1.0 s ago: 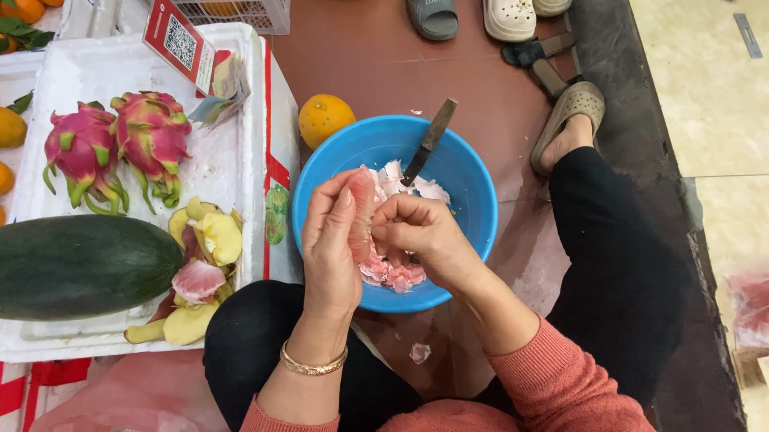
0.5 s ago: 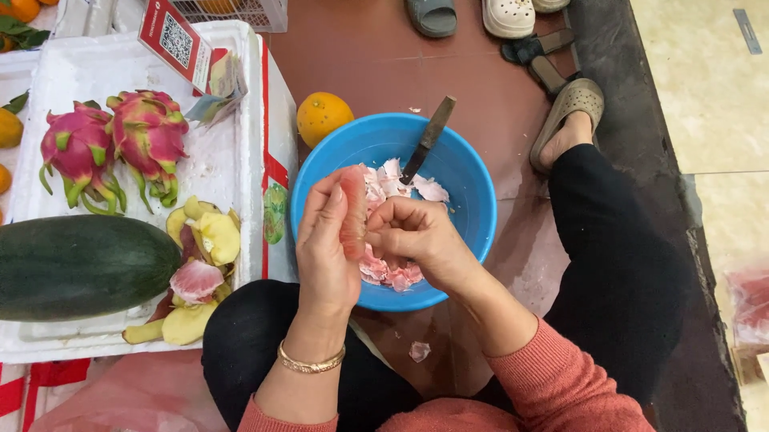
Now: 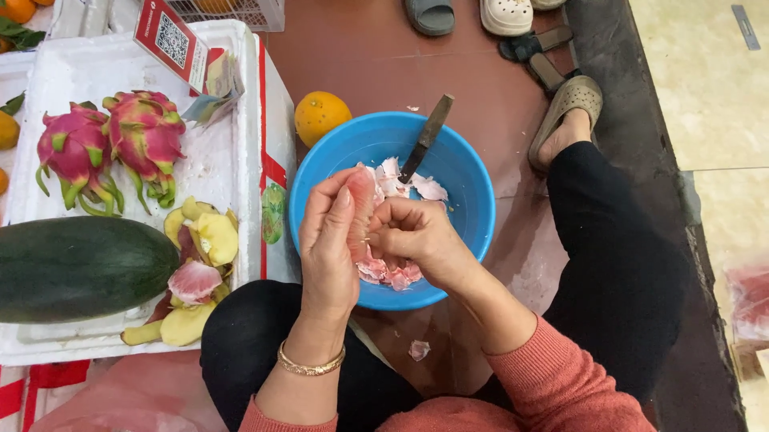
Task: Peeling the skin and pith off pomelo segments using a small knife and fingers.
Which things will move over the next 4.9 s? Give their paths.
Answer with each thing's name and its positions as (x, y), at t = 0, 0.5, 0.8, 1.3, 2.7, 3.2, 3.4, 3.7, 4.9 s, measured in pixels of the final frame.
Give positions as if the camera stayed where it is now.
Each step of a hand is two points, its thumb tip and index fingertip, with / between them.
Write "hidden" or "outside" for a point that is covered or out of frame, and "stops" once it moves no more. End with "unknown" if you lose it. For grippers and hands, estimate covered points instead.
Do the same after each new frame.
pink pomelo segment: (359, 214) (364, 214) (364, 214) (307, 203) (308, 208) (326, 189) (345, 184) (349, 187) (354, 195)
small knife with pointed black blade: hidden hidden hidden hidden (410, 253) (470, 240) (449, 238) (450, 226) (398, 257)
left hand: (344, 189)/(355, 170) (350, 192)/(359, 168) (341, 191)/(355, 168) (269, 184)/(320, 213) (277, 174)/(301, 159) (294, 142)/(321, 141) (312, 137)/(340, 141) (319, 141)/(342, 147) (314, 161)/(336, 159)
right hand: (373, 241)/(370, 233) (377, 243)/(373, 238) (379, 241)/(374, 234) (396, 253)/(395, 252) (416, 260)/(413, 245) (467, 229)/(444, 208) (473, 250)/(429, 234) (480, 234)/(423, 222) (398, 283)/(395, 231)

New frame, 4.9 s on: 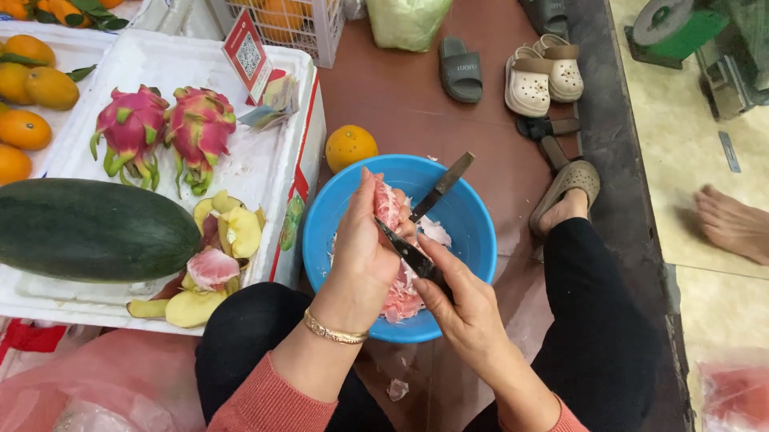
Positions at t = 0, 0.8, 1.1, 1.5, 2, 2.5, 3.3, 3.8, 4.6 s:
pink pomelo segment: (388, 209) (408, 217) (413, 217) (399, 204) (400, 203) (408, 206) (408, 206) (416, 208) (424, 214)
small knife with pointed black blade: (421, 264) (431, 240) (485, 235) (436, 265) (425, 260) (429, 244) (441, 270) (439, 255) (439, 243)
left hand: (363, 172)/(379, 176) (390, 170)/(396, 169) (405, 172)/(418, 167) (378, 169)/(401, 161) (368, 182)/(389, 166) (386, 188)/(402, 166) (387, 173)/(415, 156) (400, 185)/(422, 164) (408, 189)/(433, 175)
right hand: (417, 287)/(423, 241) (437, 257)/(425, 224) (494, 238)/(484, 199) (436, 287)/(442, 234) (420, 279)/(430, 228) (428, 268)/(428, 226) (434, 290)/(445, 234) (431, 274)/(440, 221) (437, 269)/(440, 222)

